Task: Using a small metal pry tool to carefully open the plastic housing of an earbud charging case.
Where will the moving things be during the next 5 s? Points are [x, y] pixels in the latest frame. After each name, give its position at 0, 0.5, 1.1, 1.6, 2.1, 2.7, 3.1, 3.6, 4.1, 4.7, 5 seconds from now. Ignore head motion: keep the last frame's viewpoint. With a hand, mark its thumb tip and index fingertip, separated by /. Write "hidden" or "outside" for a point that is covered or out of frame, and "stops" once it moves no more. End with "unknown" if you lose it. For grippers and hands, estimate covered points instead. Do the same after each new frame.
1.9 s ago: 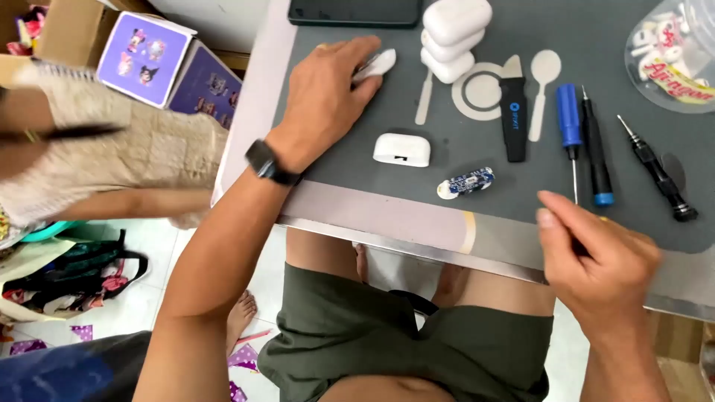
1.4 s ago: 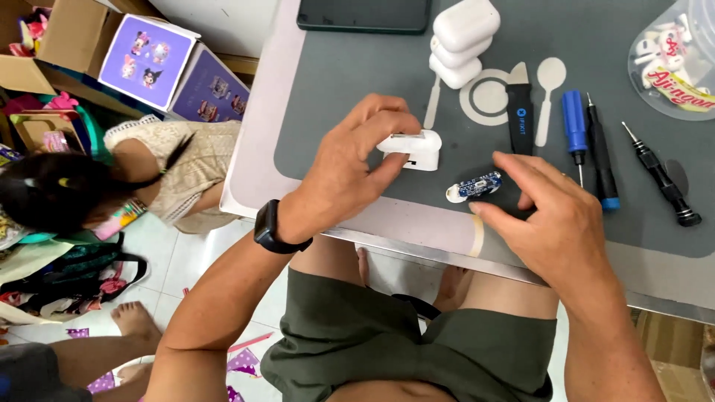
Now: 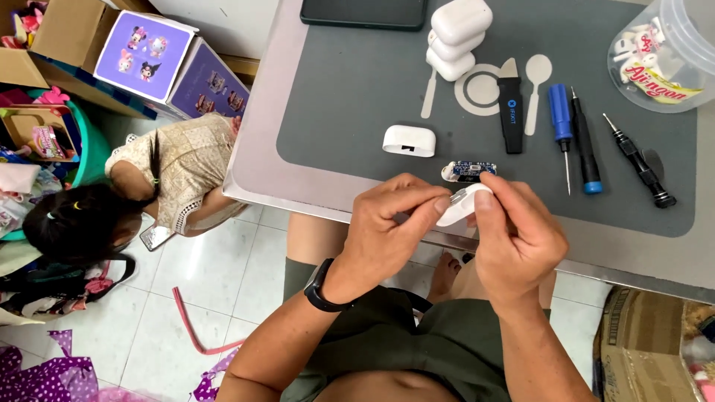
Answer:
white earbud case lid with metal hinge: [463, 204] [462, 202] [465, 198] [467, 199] [467, 198] [466, 187] [464, 209] [447, 224] [349, 115] [338, 114] [338, 114]
left hand: [442, 198]/[454, 191] [442, 203]/[449, 201] [446, 197]/[455, 192] [449, 200]/[452, 203] [451, 200]/[454, 201] [464, 205]/[463, 188] [462, 217]/[471, 203] [451, 235]/[459, 215] [343, 122]/[321, 142] [457, 180]/[475, 161] [460, 179]/[471, 164]
right hand: [483, 187]/[485, 175] [463, 207]/[476, 174] [464, 209]/[480, 171] [469, 207]/[479, 168] [470, 206]/[478, 168] [472, 201]/[477, 163] [460, 215]/[463, 197] [455, 223]/[454, 209] [532, 197]/[544, 186] [494, 184]/[491, 151] [483, 201]/[486, 155]

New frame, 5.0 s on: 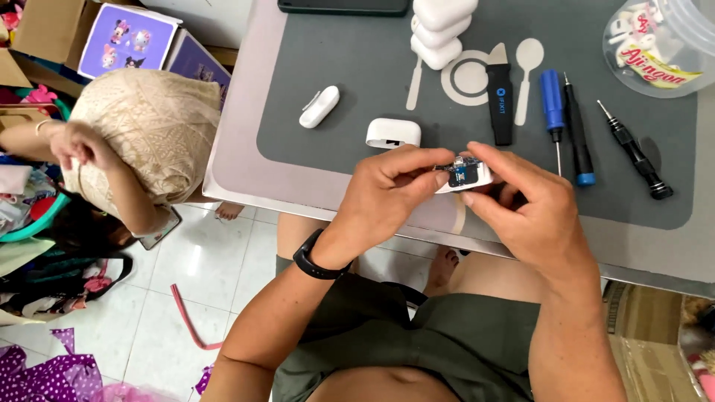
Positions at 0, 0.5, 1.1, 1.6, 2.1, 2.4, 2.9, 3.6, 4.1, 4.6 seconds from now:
white earbud case insert with blue circuit board: [463, 175] [463, 174] [464, 173] [461, 173] [475, 179] [464, 185] [453, 185] [457, 181] [505, 164] [473, 176]
white earbud case outer shell: [393, 133] [393, 133] [393, 133] [393, 133] [393, 133] [393, 133] [406, 141] [396, 163] [410, 180] [394, 190]
left hand: [443, 175]/[455, 158] [443, 191]/[448, 156] [436, 178]/[443, 155] [430, 173]/[448, 159] [453, 198]/[459, 164] [421, 196]/[437, 161] [393, 163]/[393, 132] [390, 181]/[388, 155] [395, 187]/[408, 158] [413, 212]/[422, 163]
right hand: [470, 196]/[471, 149] [474, 184]/[483, 155] [494, 182]/[479, 147] [493, 184]/[478, 151] [486, 185]/[482, 149] [469, 196]/[464, 182] [461, 199]/[453, 171] [466, 190]/[460, 160] [525, 170]/[517, 144] [481, 194]/[488, 143]

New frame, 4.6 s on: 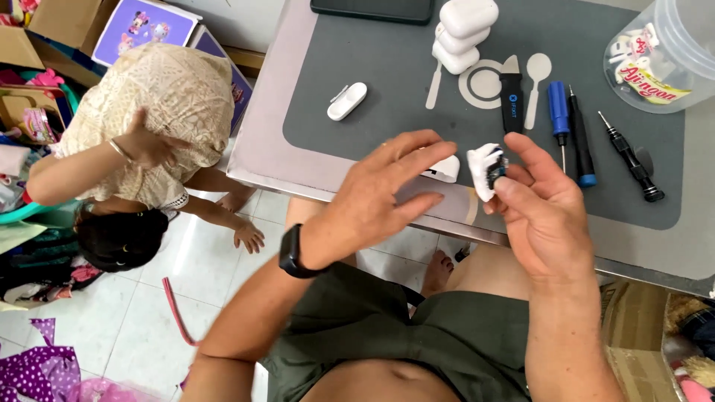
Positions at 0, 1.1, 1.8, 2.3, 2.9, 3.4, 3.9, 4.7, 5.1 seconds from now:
white earbud case insert with blue circuit board: [487, 171] [434, 189] [431, 186] [440, 193] [391, 191] [409, 178] [421, 167] [437, 176] [439, 180]
white earbud case outer shell: [441, 169] [441, 169] [441, 169] [441, 169] [441, 169] [432, 152] [442, 152] [461, 167] [477, 176]
left hand: [435, 196]/[452, 146] [441, 227]/[427, 153] [452, 208]/[421, 158] [467, 212]/[426, 158] [404, 215]/[376, 163] [426, 206]/[398, 147] [437, 196]/[412, 134] [451, 205]/[445, 135] [438, 215]/[448, 135]
right hand: [498, 183]/[505, 139] [448, 200]/[441, 161] [451, 188]/[425, 172] [458, 186]/[426, 189] [476, 182]/[469, 157] [447, 163]/[454, 135] [462, 165]/[443, 147] [460, 179]/[448, 151] [447, 199]/[437, 159]

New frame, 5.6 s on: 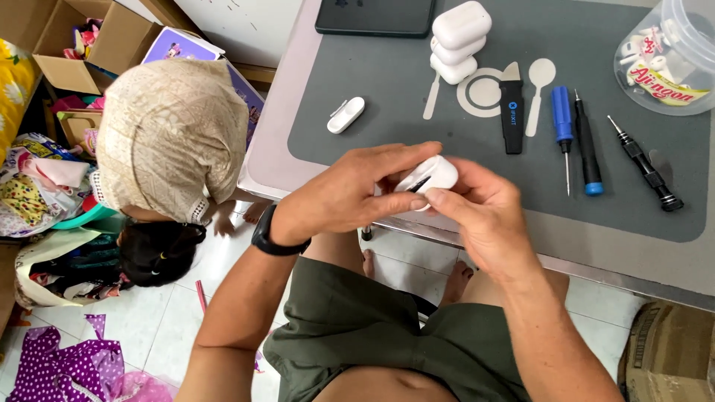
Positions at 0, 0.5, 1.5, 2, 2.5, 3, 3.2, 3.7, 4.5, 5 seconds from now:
white earbud case lid with metal hinge: [346, 114] [346, 114] [346, 114] [346, 114] [369, 133] [381, 142] [391, 139] [490, 166] [487, 162] [485, 156]
white earbud case insert with blue circuit board: [417, 179] [469, 166] [455, 203] [484, 171] [494, 170] [494, 170] [491, 172] [485, 179] stops
white earbud case outer shell: [436, 179] [469, 173] [452, 184] [473, 180] [485, 179] [488, 181] [486, 183] stops
left hand: [422, 199]/[441, 140] [452, 191]/[455, 149] [434, 192]/[441, 183] [388, 159]/[380, 129] [364, 129]/[376, 114] [369, 155]/[393, 124] [382, 147]/[405, 118] [480, 177]/[496, 155] [479, 167]/[501, 148] [482, 166]/[499, 146]
right hand: [429, 193]/[433, 159] [470, 186]/[485, 147] [457, 199]/[465, 179] [476, 199]/[494, 160] [489, 194]/[508, 157] [490, 193]/[506, 157] [487, 195]/[503, 158] [483, 198]/[489, 157] stops

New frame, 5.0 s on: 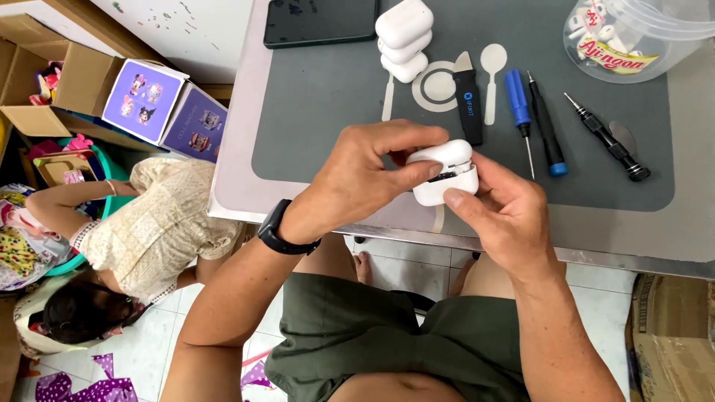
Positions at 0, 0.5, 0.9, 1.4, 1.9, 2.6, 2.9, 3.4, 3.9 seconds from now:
white earbud case lid with metal hinge: [441, 154] [437, 158] [439, 162] [439, 165] [433, 165] [442, 160] [443, 159] [448, 157] [425, 182]
white earbud case insert with blue circuit board: [448, 173] [449, 174] [455, 178] [454, 179] [456, 177] [448, 181] [449, 179] [453, 174] [428, 194]
white earbud case outer shell: [446, 188] [444, 188] [452, 190] [453, 190] [454, 187] [453, 192] [456, 190] [458, 187] [430, 206]
left hand: [439, 165]/[452, 142] [432, 169]/[444, 147] [435, 181]/[450, 153] [439, 187]/[451, 140] [437, 183]/[438, 138] [436, 174]/[447, 141] [435, 169]/[448, 140] [445, 211]/[430, 142] [418, 216]/[412, 171]
right hand: [450, 192]/[449, 152] [451, 194]/[449, 157] [451, 193]/[458, 161] [450, 196]/[461, 160] [447, 192]/[457, 159] [451, 194]/[458, 161] [457, 191]/[462, 156] [467, 189]/[484, 136] [440, 227]/[440, 164]

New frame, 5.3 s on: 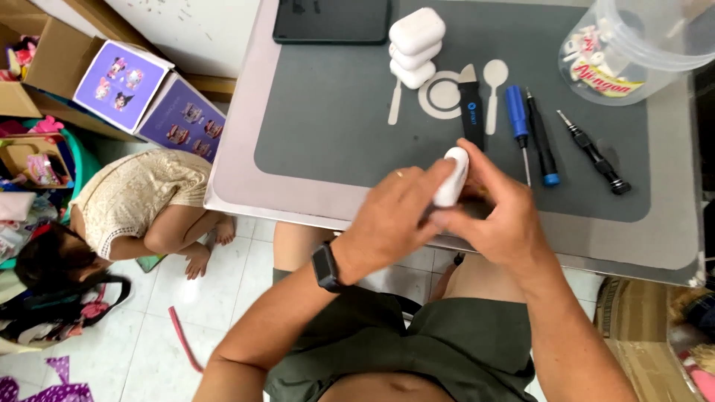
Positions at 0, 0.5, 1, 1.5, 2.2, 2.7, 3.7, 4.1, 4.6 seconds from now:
white earbud case lid with metal hinge: [455, 170] [476, 169] [484, 172] [462, 168] [463, 182] [458, 175] [447, 179] [432, 150] [416, 166]
white earbud case outer shell: [449, 186] [473, 188] [481, 189] [462, 192] [466, 196] [459, 195] [449, 193] [432, 170] [416, 195]
left hand: [451, 208]/[448, 164] [478, 197]/[480, 147] [478, 200]/[487, 159] [450, 178]/[468, 148] [450, 202]/[467, 172] [440, 191]/[453, 161] [449, 202]/[454, 158] [428, 181]/[423, 132] [398, 153]/[407, 147]
right hand: [438, 216]/[461, 144] [458, 203]/[449, 195] [469, 195]/[462, 208] [449, 200]/[453, 185] [451, 210]/[453, 195] [449, 202]/[451, 196] [465, 155]/[435, 165] [448, 155]/[434, 137] [426, 205]/[424, 183]

